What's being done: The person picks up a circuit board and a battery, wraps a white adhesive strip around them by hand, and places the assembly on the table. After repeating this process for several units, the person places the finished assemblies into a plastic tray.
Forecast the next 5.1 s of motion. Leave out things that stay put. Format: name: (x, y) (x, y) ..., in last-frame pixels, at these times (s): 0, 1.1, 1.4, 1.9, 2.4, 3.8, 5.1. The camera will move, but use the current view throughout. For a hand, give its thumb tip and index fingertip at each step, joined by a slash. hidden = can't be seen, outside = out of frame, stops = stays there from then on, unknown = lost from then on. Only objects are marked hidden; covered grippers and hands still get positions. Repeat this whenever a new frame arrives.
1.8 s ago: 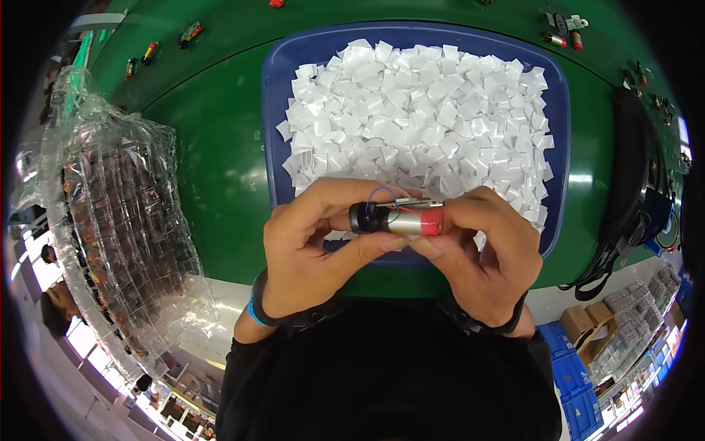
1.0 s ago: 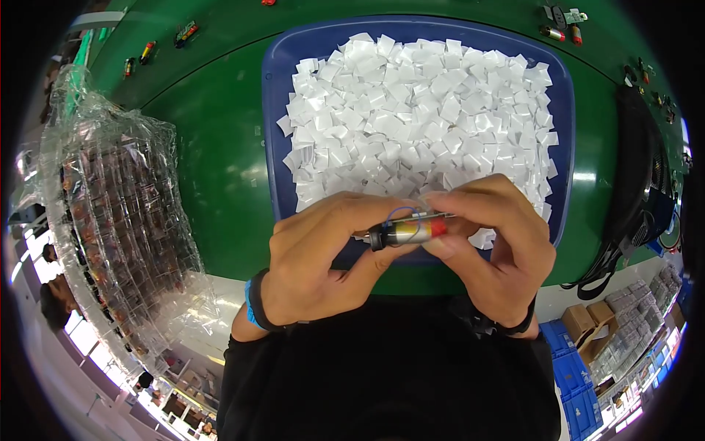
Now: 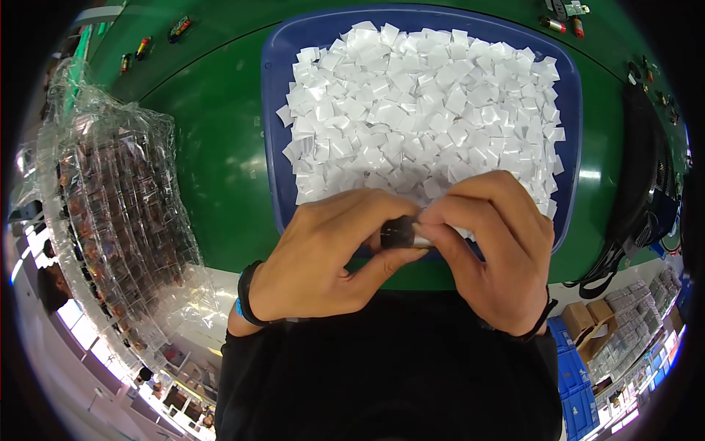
battery and circuit board assembly with red tip: (405, 233) (173, 43) stops
battery and circuit board assembly with red tip: hidden outside (460, 158) (407, 201) (402, 214) (413, 218) (421, 200)
left hand: (405, 255)/(407, 217) outside (414, 183)/(402, 112) (406, 245)/(389, 178) (388, 226)/(388, 201) (399, 227)/(412, 187) (412, 227)/(422, 178)
right hand: (428, 230)/(439, 216) (438, 244)/(452, 231) (433, 218)/(456, 181) (435, 215)/(447, 204) (500, 177)/(505, 157) (436, 248)/(445, 238) (433, 213)/(444, 208)

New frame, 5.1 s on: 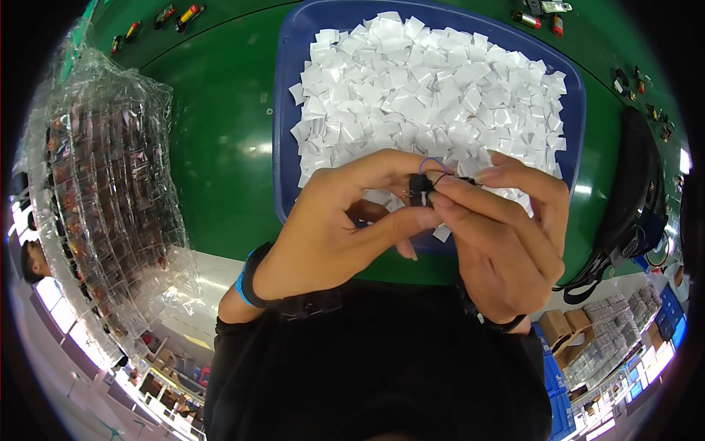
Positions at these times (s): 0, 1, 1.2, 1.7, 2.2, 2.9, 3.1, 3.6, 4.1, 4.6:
battery and circuit board assembly with red tip: (434, 190) (433, 198) (432, 202) (432, 192) (440, 192) (437, 197) (453, 198) (450, 184) outside outside
battery and circuit board assembly with red tip: outside outside outside outside outside outside outside outside (311, 9) (368, 103)
left hand: (422, 216)/(435, 169) (409, 221)/(419, 165) (410, 219)/(426, 170) (403, 206)/(418, 162) (397, 206)/(430, 170) (420, 215)/(433, 167) (430, 219)/(442, 172) (417, 150)/(436, 160) outside (323, 87)/(317, 71)
right hand: (445, 203)/(460, 198) (439, 216)/(443, 193) (432, 211)/(433, 200) (446, 203)/(472, 171) (446, 193)/(469, 170) (434, 222)/(462, 183) (446, 218)/(479, 189) (449, 208)/(476, 157) (460, 218)/(485, 168) (448, 203)/(471, 151)

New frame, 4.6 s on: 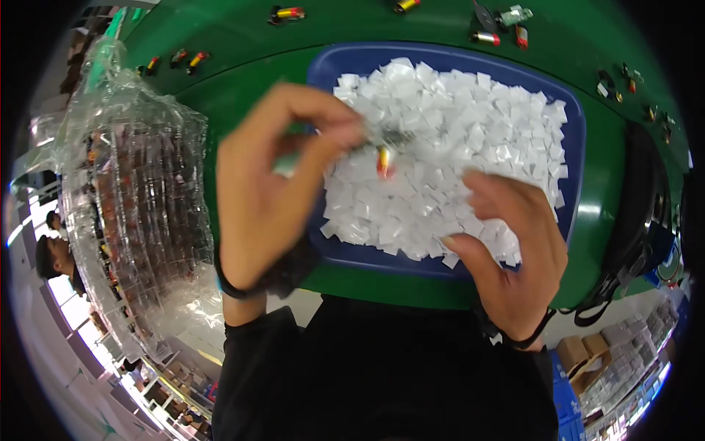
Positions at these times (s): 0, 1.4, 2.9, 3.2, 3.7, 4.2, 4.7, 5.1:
battery and circuit board assembly with red tip: (383, 149) (424, 227) (432, 225) (439, 226) (423, 225) (410, 220) (428, 222) (310, 17)
left hand: (348, 131)/(343, 116) (406, 224)/(410, 211) (420, 230)/(443, 200) (427, 238)/(447, 201) (427, 253)/(438, 206) (403, 243)/(402, 195) (419, 237)/(422, 198) (311, 17)/(314, 27)
right hand: (454, 231)/(471, 185) (481, 228)/(494, 204) (441, 256)/(450, 251) (451, 244)/(468, 241) (443, 234)/(456, 231) (414, 250)/(427, 231) (433, 240)/(423, 225) (427, 263)/(423, 223)

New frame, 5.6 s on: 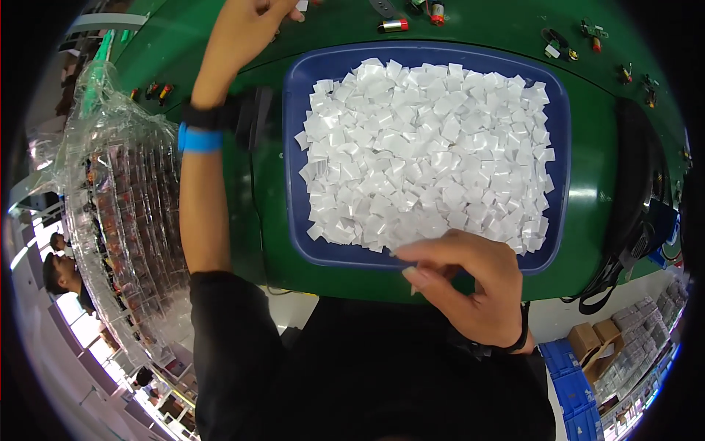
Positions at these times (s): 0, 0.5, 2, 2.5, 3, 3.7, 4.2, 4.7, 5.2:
battery and circuit board assembly with red tip: (243, 47) (220, 59) stops
battery and circuit board assembly with red tip: (301, 4) (426, 207) (413, 232) (415, 245) (406, 251) (428, 227) (429, 223) (398, 223) (413, 233)
left hand: outside/(295, 4) (387, 226)/(393, 211) (400, 246)/(401, 227) (399, 239)/(406, 222) (408, 285)/(411, 222) (409, 230)/(426, 196) (421, 251)/(435, 202) (395, 245)/(399, 194) (401, 245)/(407, 211)
right hand: (413, 272)/(404, 241) (410, 246)/(416, 228) (432, 239)/(429, 199) (431, 256)/(427, 225) (434, 269)/(431, 253) (437, 244)/(455, 243) (453, 232)/(454, 226) (423, 255)/(432, 231) (421, 246)/(416, 230)

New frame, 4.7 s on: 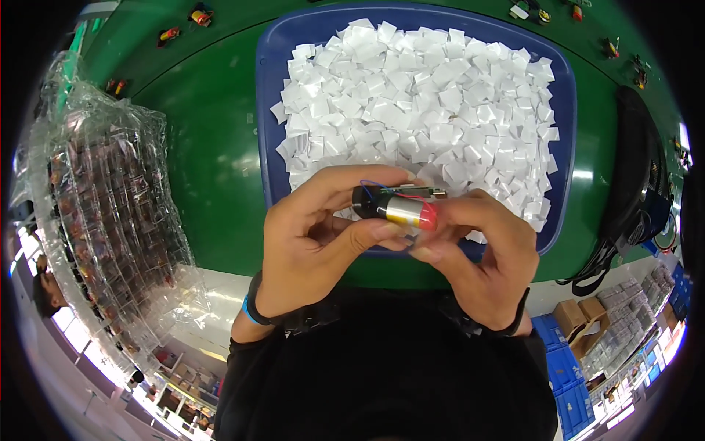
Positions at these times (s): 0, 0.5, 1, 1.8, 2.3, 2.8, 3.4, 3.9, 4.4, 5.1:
battery and circuit board assembly with red tip: (397, 205) (415, 217) outside (202, 7) stops
battery and circuit board assembly with red tip: hidden hidden outside (377, 131) (389, 194) (398, 195) (416, 222) (421, 215) (411, 218) (422, 200)
left hand: (393, 231)/(397, 170) (397, 230)/(408, 191) outside (366, 145)/(360, 100) (383, 218)/(387, 184) (380, 217)/(378, 189) (388, 214)/(396, 203) (389, 237)/(391, 195) (400, 235)/(409, 194) (406, 230)/(423, 175)
right hand: (423, 240)/(435, 214) (423, 232)/(416, 212) (416, 250)/(404, 214) (435, 196)/(454, 151) (416, 237)/(419, 211) (440, 216)/(443, 196) (420, 239)/(429, 204) (432, 231)/(437, 207) (426, 251)/(427, 241) (448, 216)/(457, 210)

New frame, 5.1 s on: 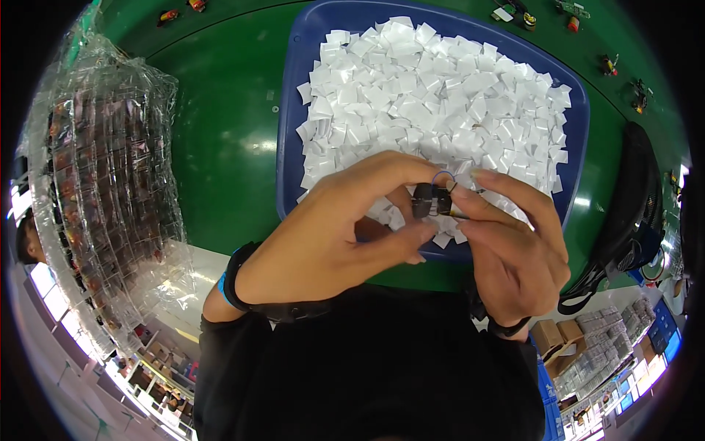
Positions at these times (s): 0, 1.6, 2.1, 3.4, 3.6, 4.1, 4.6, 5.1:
battery and circuit board assembly with red tip: (437, 202) (438, 222) (426, 202) (453, 207) (454, 204) (457, 223) outside hidden
left hand: (422, 229)/(447, 177) (420, 237)/(439, 187) (422, 228)/(429, 177) (428, 218)/(445, 196) (429, 208)/(437, 193) (431, 216)/(447, 214) outside outside
right hand: (464, 220)/(477, 215) (448, 227)/(441, 226) (454, 259)/(477, 210) (445, 244)/(468, 230) (444, 235)/(465, 220) (451, 249)/(464, 233) (462, 235)/(453, 226) (478, 231)/(470, 214)

